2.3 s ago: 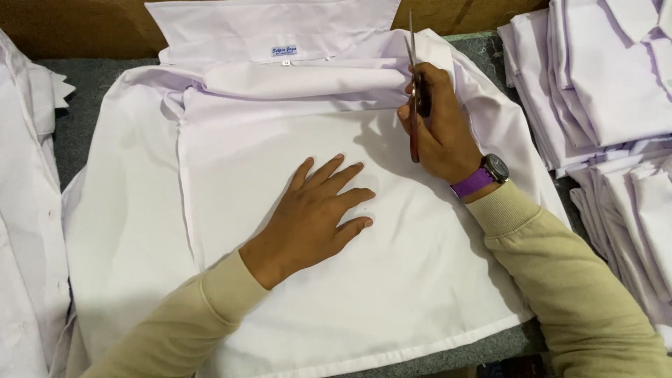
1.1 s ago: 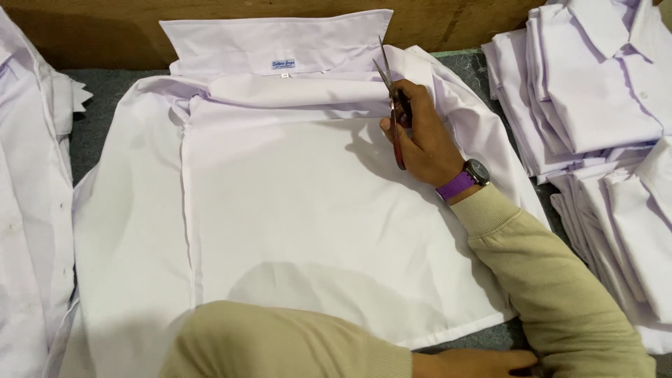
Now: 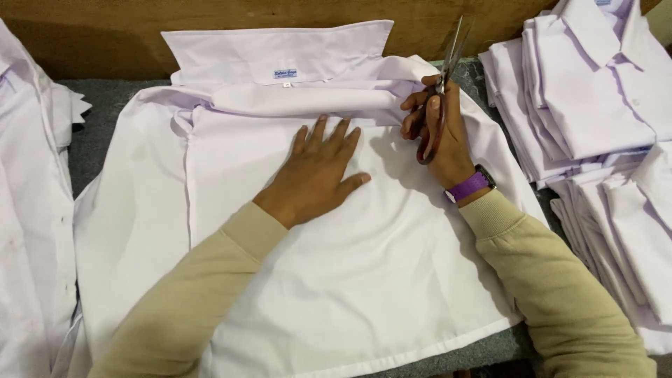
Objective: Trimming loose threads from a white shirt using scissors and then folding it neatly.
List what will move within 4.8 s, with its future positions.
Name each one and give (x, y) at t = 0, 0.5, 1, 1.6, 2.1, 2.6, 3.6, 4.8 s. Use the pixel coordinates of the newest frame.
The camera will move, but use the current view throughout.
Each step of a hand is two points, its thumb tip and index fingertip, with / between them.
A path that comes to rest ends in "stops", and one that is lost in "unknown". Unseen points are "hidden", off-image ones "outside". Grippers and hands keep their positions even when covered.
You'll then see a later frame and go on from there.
red-handled scissors: (440, 92) (441, 70) (446, 77) (449, 83) (446, 81) (436, 79) (416, 98) (481, 85)
left hand: (366, 178)/(357, 134) (409, 307)/(437, 255) (426, 323)/(464, 279) (418, 323)/(439, 259) (412, 272)/(417, 215) unknown
right hand: (436, 95)/(424, 81) (436, 89)/(423, 84) (434, 93)/(423, 87) (429, 95)/(419, 86) (431, 97)/(420, 88) (430, 96)/(419, 88) (408, 116)/(403, 95) (474, 102)/(485, 97)

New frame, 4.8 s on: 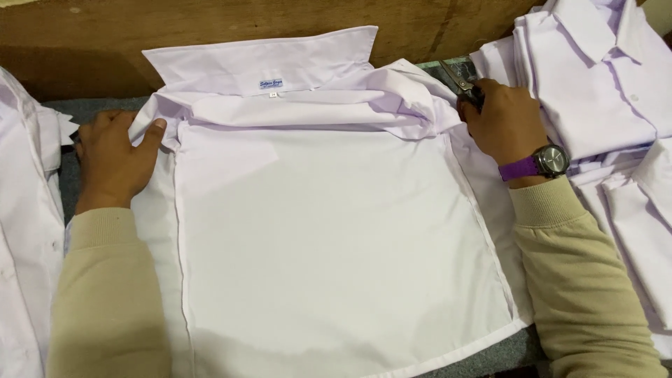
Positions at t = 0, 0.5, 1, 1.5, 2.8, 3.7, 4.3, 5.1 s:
white short-sleeved shirt: (310, 223) (309, 223) (310, 224) (311, 222) (310, 235) (301, 244) (306, 205) (299, 260)
red-handled scissors: (467, 91) (466, 92) (465, 91) (460, 92) (469, 151) stops
left hand: (158, 124)/(146, 125) (142, 123)/(142, 125) (139, 119)/(137, 138) (138, 125)/(137, 138) (59, 353)/(48, 308) (133, 150)/(145, 157) (162, 84)/(162, 66) (367, 191)/(372, 171)
right hand: (467, 103)/(478, 97) (472, 98)/(474, 96) (468, 98)/(470, 101) (461, 101)/(467, 105) (617, 250)/(591, 230) (434, 101)/(432, 118) (432, 15)/(434, 28) (346, 82)/(337, 52)

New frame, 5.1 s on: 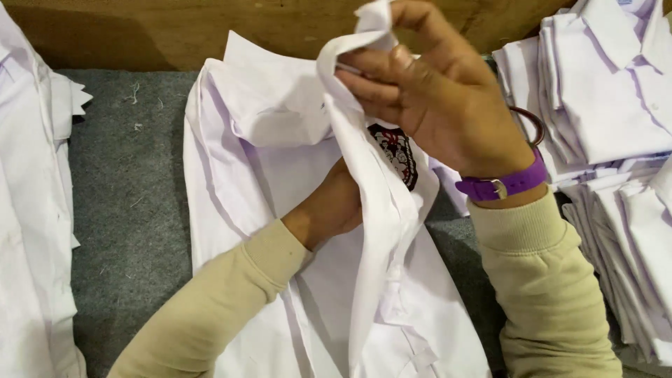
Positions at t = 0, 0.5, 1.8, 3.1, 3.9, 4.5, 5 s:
white short-sleeved shirt: (315, 247) (323, 217) (321, 212) (311, 202) (279, 202) (307, 212) (304, 201)
left hand: (388, 181)/(394, 161) (325, 92)/(340, 123) outside/(422, 365) (163, 44)/(140, 82) (379, 174)/(396, 131) (111, 25)/(107, 45) (111, 58)/(109, 83)
right hand: (395, 62)/(384, 30) (426, 101)/(438, 97) (481, 63)/(487, 46) (469, 29)/(476, 28) (284, 157)/(259, 145) (319, 149)/(306, 150) (300, 155)/(285, 168)

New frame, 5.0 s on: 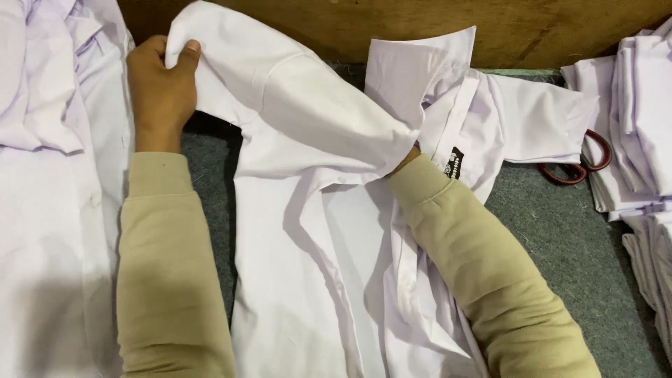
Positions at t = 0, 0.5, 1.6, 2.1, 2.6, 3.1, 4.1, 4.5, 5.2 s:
white short-sleeved shirt: (352, 200) (362, 202) (367, 237) (371, 237) (374, 232) (376, 232) (378, 237) (376, 238) (390, 234)
left hand: (193, 42)/(188, 65) (201, 69)/(196, 78) (240, 120)/(242, 125) (331, 259)/(327, 207) (353, 230)/(344, 180) (347, 296)/(346, 237) (179, 372)/(197, 346) outside/(209, 371) outside/(283, 340)
right hand: (362, 154)/(344, 166) (305, 282)/(329, 222) (387, 257)/(363, 224) (356, 288)/(384, 224) (360, 287)/(385, 225) (365, 286)/(384, 224) outside/(404, 338) (535, 337)/(528, 333) (664, 343)/(641, 326)

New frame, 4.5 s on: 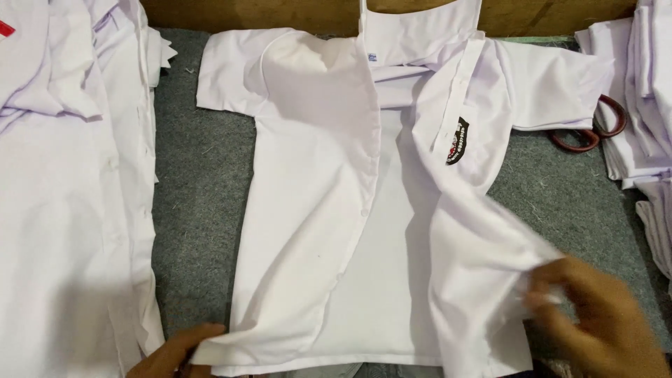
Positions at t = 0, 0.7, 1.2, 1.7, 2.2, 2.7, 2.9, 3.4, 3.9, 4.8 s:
white short-sleeved shirt: (378, 205) (394, 205) (411, 245) (429, 207) (413, 189) (409, 193) (411, 192) (406, 197) (407, 207) (414, 201)
left hand: (207, 365)/(220, 328) (252, 337)/(284, 291) outside (554, 181)/(503, 150) (489, 82)/(446, 88) (496, 66)/(465, 82) (490, 70)/(455, 83) (484, 72)/(453, 85) (518, 93)/(482, 102) (495, 70)/(465, 81)
right hand: (534, 297)/(527, 294) (671, 306)/(648, 291) (651, 374)/(633, 337) (626, 346)/(650, 373) (576, 330)/(578, 315) (478, 84)/(453, 105) (492, 104)/(511, 141) (609, 293)/(620, 336) (563, 192)/(550, 166) (559, 310)/(607, 345)

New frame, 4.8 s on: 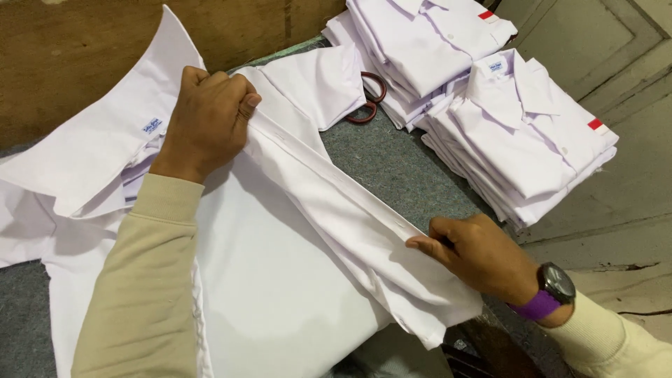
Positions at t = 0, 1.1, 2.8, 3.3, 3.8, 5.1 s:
white short-sleeved shirt: (257, 231) (254, 237) (248, 232) (239, 233) (237, 238) (272, 234)
left hand: (254, 91)/(242, 108) (235, 93)/(235, 111) (192, 110)/(201, 104) (109, 67)/(115, 70) (219, 52)/(218, 37) (305, 72)/(289, 58)
right hand: (412, 246)/(450, 250) (327, 159)/(318, 163) (508, 267)/(526, 283) outside (405, 360)/(391, 308) (450, 330)/(428, 303)

